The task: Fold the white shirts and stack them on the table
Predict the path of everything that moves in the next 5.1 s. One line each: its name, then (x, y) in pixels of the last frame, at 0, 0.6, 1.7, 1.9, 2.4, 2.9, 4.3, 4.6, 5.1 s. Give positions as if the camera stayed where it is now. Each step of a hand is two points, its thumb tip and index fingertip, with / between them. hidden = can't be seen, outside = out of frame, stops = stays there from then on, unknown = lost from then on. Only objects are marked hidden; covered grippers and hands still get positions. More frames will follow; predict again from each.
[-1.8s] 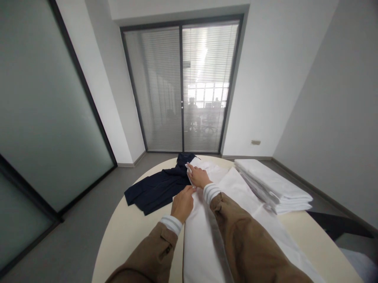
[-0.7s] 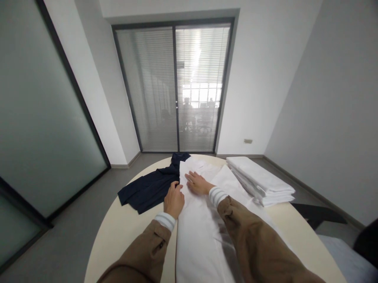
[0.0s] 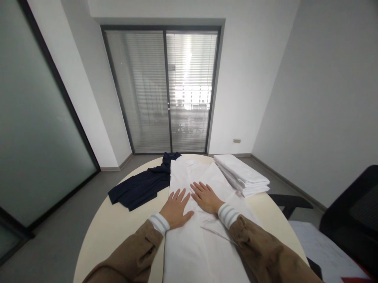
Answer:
white shirt: (198, 216) (197, 215) (198, 214) (198, 214) (198, 214) (205, 210) (196, 216) stops
left hand: (192, 213)/(191, 195) (197, 232)/(194, 199) (190, 216)/(192, 196) (190, 217)/(194, 199) (194, 208)/(195, 195) (207, 193)/(208, 180) (198, 210)/(208, 207) (202, 211)/(205, 212) (194, 212)/(197, 212)
right hand: (192, 194)/(191, 185) (201, 190)/(200, 184) (225, 188)/(219, 179) (220, 192)/(216, 183) (220, 186)/(212, 177) (220, 186)/(215, 174) (202, 195)/(193, 181) (197, 192)/(194, 191) (201, 194)/(194, 190)

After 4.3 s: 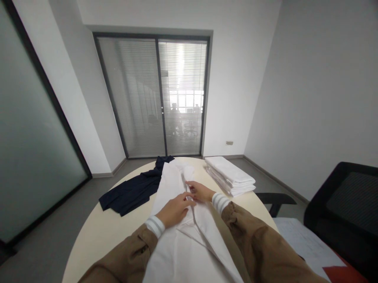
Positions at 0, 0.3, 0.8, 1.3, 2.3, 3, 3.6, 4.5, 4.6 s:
white shirt: (186, 216) (187, 215) (185, 215) (186, 214) (180, 212) (179, 212) (185, 212) stops
left hand: (187, 210)/(196, 207) (190, 211)/(194, 212) (183, 213)/(186, 212) (190, 221)/(194, 220) outside outside (194, 279)/(195, 271) outside outside
right hand: (192, 197)/(184, 183) (187, 193)/(184, 193) (191, 195)/(185, 192) (185, 193)/(184, 193) (186, 190)/(183, 187) (185, 194)/(183, 190) (191, 187)/(190, 181) (189, 190)/(188, 190) (190, 186)/(190, 186)

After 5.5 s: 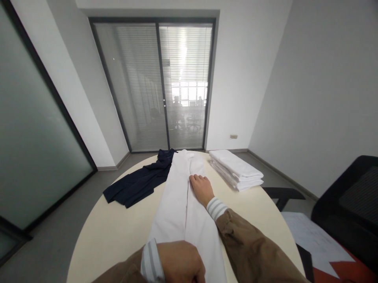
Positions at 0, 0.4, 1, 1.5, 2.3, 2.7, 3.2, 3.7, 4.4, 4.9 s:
white shirt: (186, 207) (185, 207) (185, 208) (186, 207) (186, 196) (185, 197) (186, 196) (185, 199) (190, 204) (190, 202)
left hand: outside outside (200, 271)/(205, 260) (201, 220)/(205, 204) (196, 217)/(200, 200) unknown
right hand: (193, 182)/(191, 181) (190, 187)/(188, 177) (188, 199)/(187, 182) (200, 185)/(196, 179) (207, 165)/(207, 163) (209, 160)/(208, 160) (191, 168)/(190, 162) (190, 175)/(189, 172) (195, 181)/(194, 175) (196, 182)/(194, 176)

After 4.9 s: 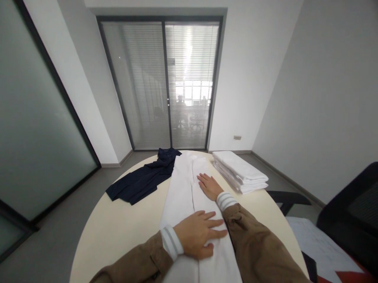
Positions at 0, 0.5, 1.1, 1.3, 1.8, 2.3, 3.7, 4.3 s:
white shirt: (193, 203) (192, 203) (192, 204) (193, 204) (192, 201) (193, 201) (195, 216) (198, 217)
left hand: (215, 251)/(232, 237) (213, 270)/(221, 270) (177, 190)/(176, 181) (172, 182)/(171, 176) (175, 176)/(176, 172) (176, 172)/(177, 168) (173, 202)/(173, 197) (178, 202)/(182, 192)
right hand: (199, 183)/(197, 177) (199, 183)/(197, 177) (201, 182)/(203, 175) (204, 178)/(203, 172) (205, 175)/(203, 170) (205, 169)/(204, 167) (216, 205)/(207, 188) (212, 203)/(206, 192)

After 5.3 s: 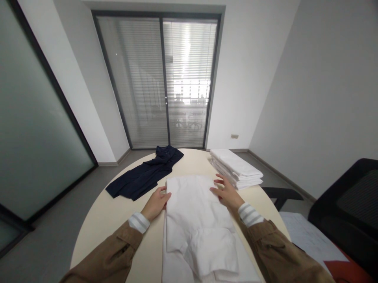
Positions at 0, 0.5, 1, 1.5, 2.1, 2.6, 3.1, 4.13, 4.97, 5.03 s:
white shirt: (198, 224) (198, 227) (200, 226) (199, 228) (198, 225) (199, 224) (198, 221) (198, 223) (199, 217) (198, 214)
left hand: (173, 193)/(169, 189) (171, 205)/(177, 201) (174, 199)/(171, 207) (164, 182)/(166, 181) (169, 182)/(172, 181) (172, 180)/(174, 179) (170, 175)/(171, 174) (175, 185)/(168, 178) (176, 188)/(171, 180) (176, 186)/(172, 178)
right hand: (211, 188)/(215, 176) (214, 191)/(211, 179) (211, 187)/(210, 178) (212, 185)/(211, 178) (210, 181)/(210, 178) (211, 178)/(209, 177) (210, 177)/(211, 172) (209, 185)/(210, 180) (209, 189)/(206, 182) (208, 188)/(206, 180)

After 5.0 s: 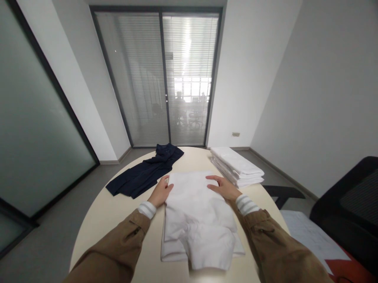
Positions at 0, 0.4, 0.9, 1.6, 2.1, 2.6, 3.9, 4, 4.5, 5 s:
white shirt: (197, 212) (196, 206) (193, 196) (192, 198) (193, 200) (195, 191) stops
right hand: (207, 186)/(205, 178) (211, 183)/(210, 175) (212, 180)/(209, 176) (216, 198)/(206, 185) (222, 220)/(205, 191) (214, 198)/(207, 185) (194, 219)/(189, 219) (193, 223)/(189, 223) (194, 227)/(188, 225) (215, 197)/(215, 188)

